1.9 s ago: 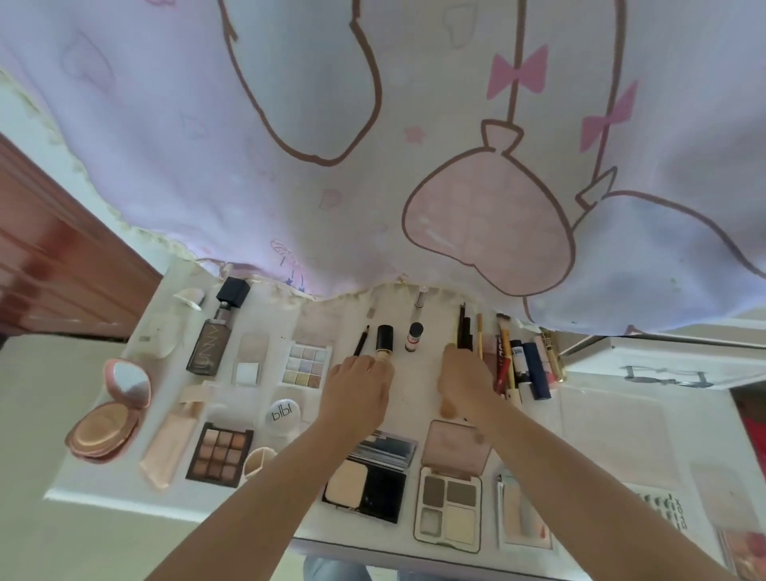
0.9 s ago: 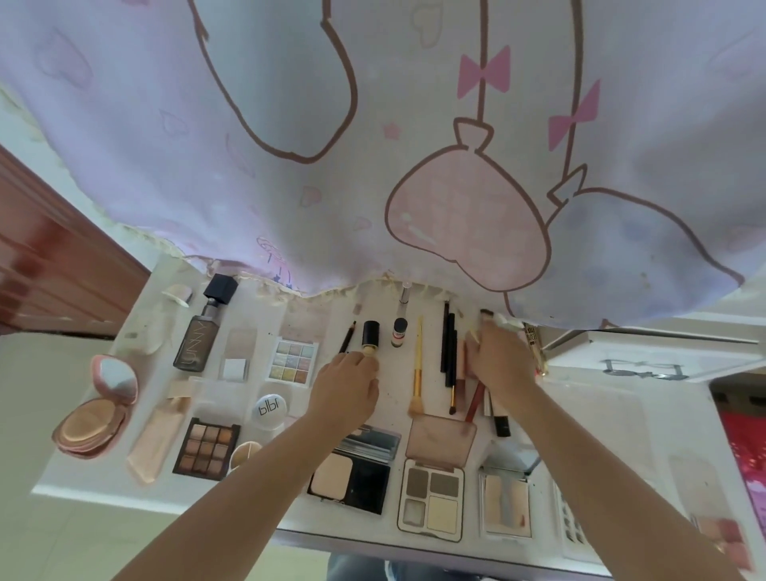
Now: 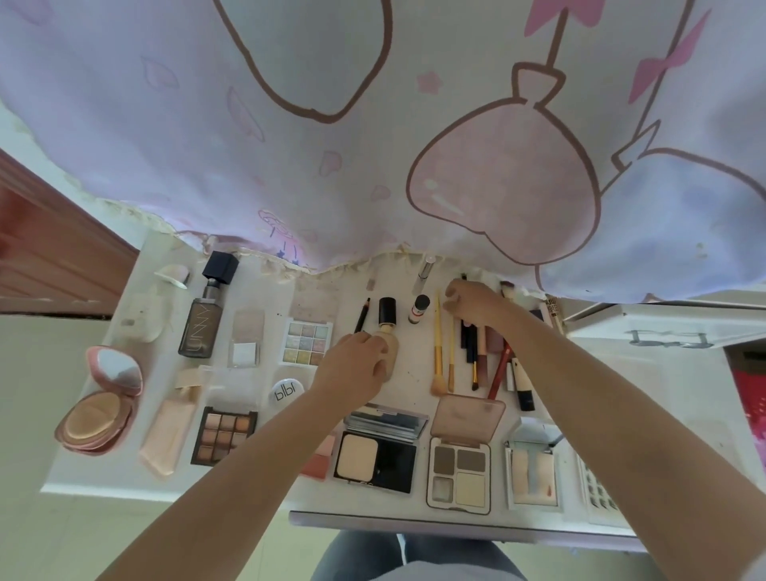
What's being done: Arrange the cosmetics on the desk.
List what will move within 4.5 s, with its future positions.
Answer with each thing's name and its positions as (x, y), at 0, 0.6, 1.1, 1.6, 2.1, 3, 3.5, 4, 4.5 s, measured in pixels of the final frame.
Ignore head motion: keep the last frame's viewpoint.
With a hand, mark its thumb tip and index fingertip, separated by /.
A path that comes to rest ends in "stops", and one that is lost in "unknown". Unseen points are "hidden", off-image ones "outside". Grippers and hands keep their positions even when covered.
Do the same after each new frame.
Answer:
slim black eyeliner pencil: (473, 339) (473, 339) (477, 296) (539, 363) (550, 373) (445, 324) (467, 326) (462, 327) (459, 328)
long black pencil cap: hidden hidden hidden (579, 364) (574, 366) (529, 315) (482, 289) (465, 293) (460, 301)
left hand: (381, 351)/(386, 336) (392, 346)/(392, 331) (393, 346)/(396, 329) (486, 336)/(477, 333) (497, 347)/(488, 360) (427, 354)/(434, 356) (455, 344)/(443, 348) (454, 355)/(449, 355) (452, 357)/(445, 354)
right hand: (446, 301)/(447, 308) (462, 314)/(463, 300) (474, 310)/(471, 319) (548, 357)/(537, 375) (559, 354)/(586, 385) (531, 315)/(516, 313) (496, 281)/(487, 287) (476, 279)/(469, 283) (470, 281)/(459, 286)

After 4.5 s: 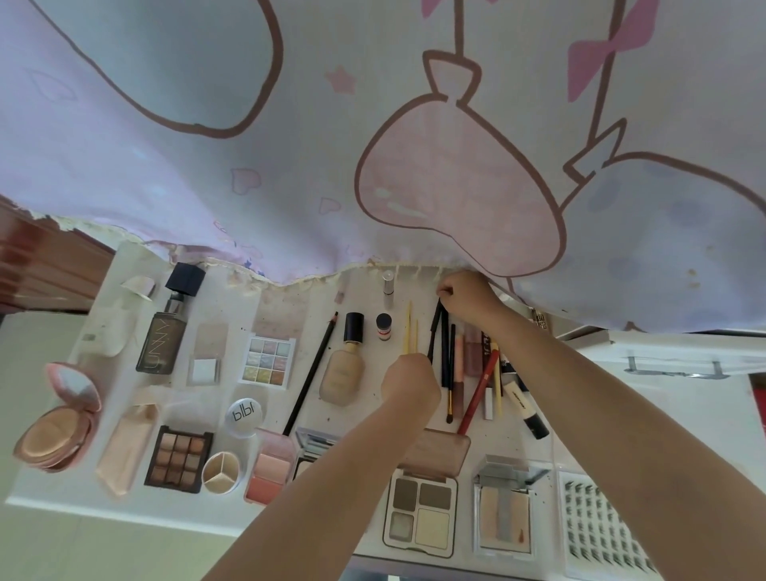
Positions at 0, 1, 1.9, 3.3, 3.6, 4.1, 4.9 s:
black makeup pen: (445, 349) (452, 351) (421, 337) (440, 344) (440, 340) (443, 339) (441, 361)
left hand: (422, 379)/(418, 374) (387, 362)/(376, 363) (388, 332)/(369, 374) (414, 374)/(415, 374) (425, 370)/(421, 371) (432, 379)/(434, 381) (396, 368)/(388, 361)
right hand: (448, 293)/(438, 298) (454, 305)/(467, 309) (639, 298)/(633, 324) (477, 300)/(460, 305) (461, 295)/(457, 307) (450, 298)/(453, 313) (468, 353)/(455, 349)

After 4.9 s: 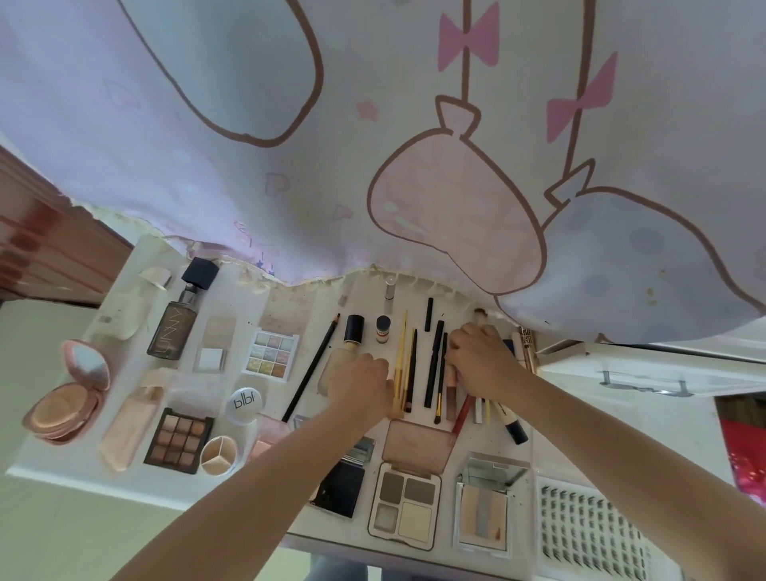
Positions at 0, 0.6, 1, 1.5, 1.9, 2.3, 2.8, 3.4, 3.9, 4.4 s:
slim peach and brown lip tube: (451, 386) (456, 389) (473, 339) (435, 348) (431, 316) (434, 313) (430, 337) (427, 296) (414, 302) (399, 317)
left hand: (392, 367)/(385, 362) (378, 381)/(374, 379) (403, 373)/(409, 363) (419, 356)/(426, 343) (409, 330)/(409, 312) (404, 321)/(399, 323) (423, 338)/(394, 343) (410, 298)/(394, 308) (389, 311)/(376, 306) (378, 321)/(375, 326)
right hand: (459, 360)/(448, 356) (488, 403)/(469, 392) (464, 354)/(460, 347) (456, 383)/(452, 349) (468, 300)/(467, 336) (478, 291)/(470, 333) (454, 287)/(476, 360) (460, 296)/(456, 281) (443, 301)/(436, 315) (419, 313)/(411, 313)

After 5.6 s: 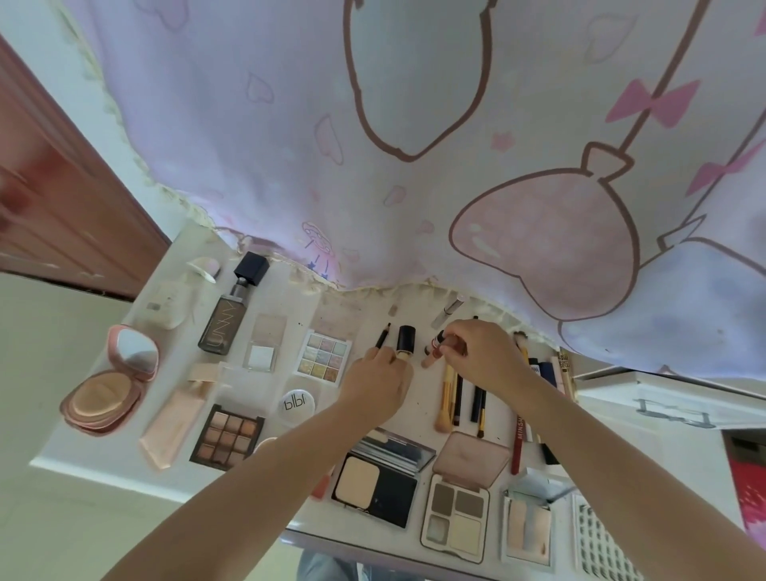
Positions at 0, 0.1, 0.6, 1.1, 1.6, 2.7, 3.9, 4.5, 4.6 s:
red makeup pencil: (518, 441) (518, 441) (518, 441) (518, 441) (545, 429) (521, 358) (648, 431) (561, 395) (543, 371)
left hand: (398, 372)/(398, 358) (397, 373)/(397, 357) (399, 373)/(399, 359) (473, 402)/(469, 383) (472, 399)/(469, 379) (506, 326)/(527, 327) (611, 396)/(595, 380) (544, 376)/(535, 375) (520, 350)/(514, 355)
right hand: (439, 338)/(441, 339) (439, 339)/(441, 339) (463, 350)/(464, 323) (516, 390)/(530, 386) (547, 387)/(553, 376) (593, 398)/(598, 412) (632, 388)/(651, 438) (631, 405)/(608, 403) (648, 399)/(624, 389)

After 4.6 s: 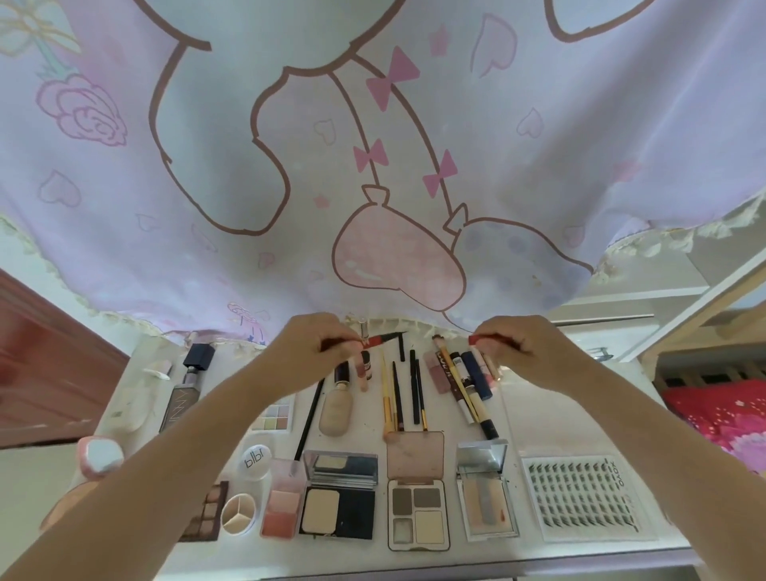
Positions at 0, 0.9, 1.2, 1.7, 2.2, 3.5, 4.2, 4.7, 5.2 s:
red makeup pencil: (369, 343) (361, 394) (367, 385) (368, 391) (358, 367) (378, 410) stops
mauve pink lip gloss tube: (438, 373) (438, 373) (438, 373) (438, 373) (438, 373) (438, 373) (437, 372) (434, 382) (392, 376)
left hand: (361, 336)/(366, 342) (365, 402)/(369, 398) (369, 403)/(373, 401) (371, 409)/(375, 407) (370, 399)/(367, 400) (380, 395)/(374, 395) (380, 397)/(377, 393) (425, 378)/(433, 371) (398, 385)/(397, 371)
right hand: (470, 340)/(460, 341) (408, 363)/(404, 360) (407, 365)/(400, 361) (403, 376)/(395, 372) (379, 358)/(374, 360) (441, 355)/(438, 358) (430, 375)/(438, 372) (446, 401)/(448, 390) (467, 369)/(460, 373)

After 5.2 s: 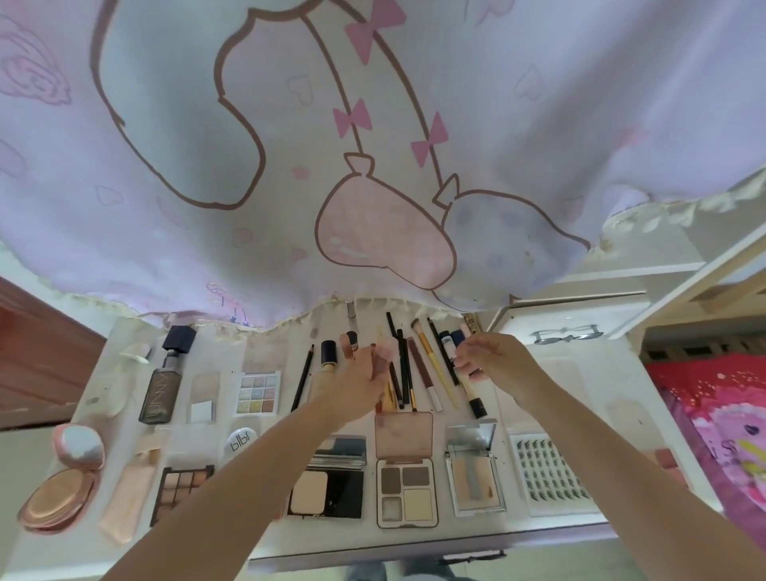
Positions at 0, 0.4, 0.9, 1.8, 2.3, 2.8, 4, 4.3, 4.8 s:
mauve pink lip gloss tube: (379, 357) (409, 361) (405, 340) (391, 276) (384, 283) (370, 282) (346, 367) (345, 381) (343, 381)
left hand: (386, 367)/(385, 352) (399, 355)/(403, 333) (398, 331)/(394, 307) (382, 272)/(372, 268) (366, 277)/(360, 284) (347, 276)/(351, 291) (335, 362)/(349, 378) (294, 386)/(294, 382) (297, 385)/(296, 378)
right hand: (457, 349)/(449, 354) (420, 344)/(422, 367) (414, 326)/(411, 348) (399, 260)/(396, 290) (394, 281)/(381, 261) (377, 271)/(368, 266) (361, 351)/(348, 347) (344, 373)/(331, 369) (344, 372)/(331, 368)

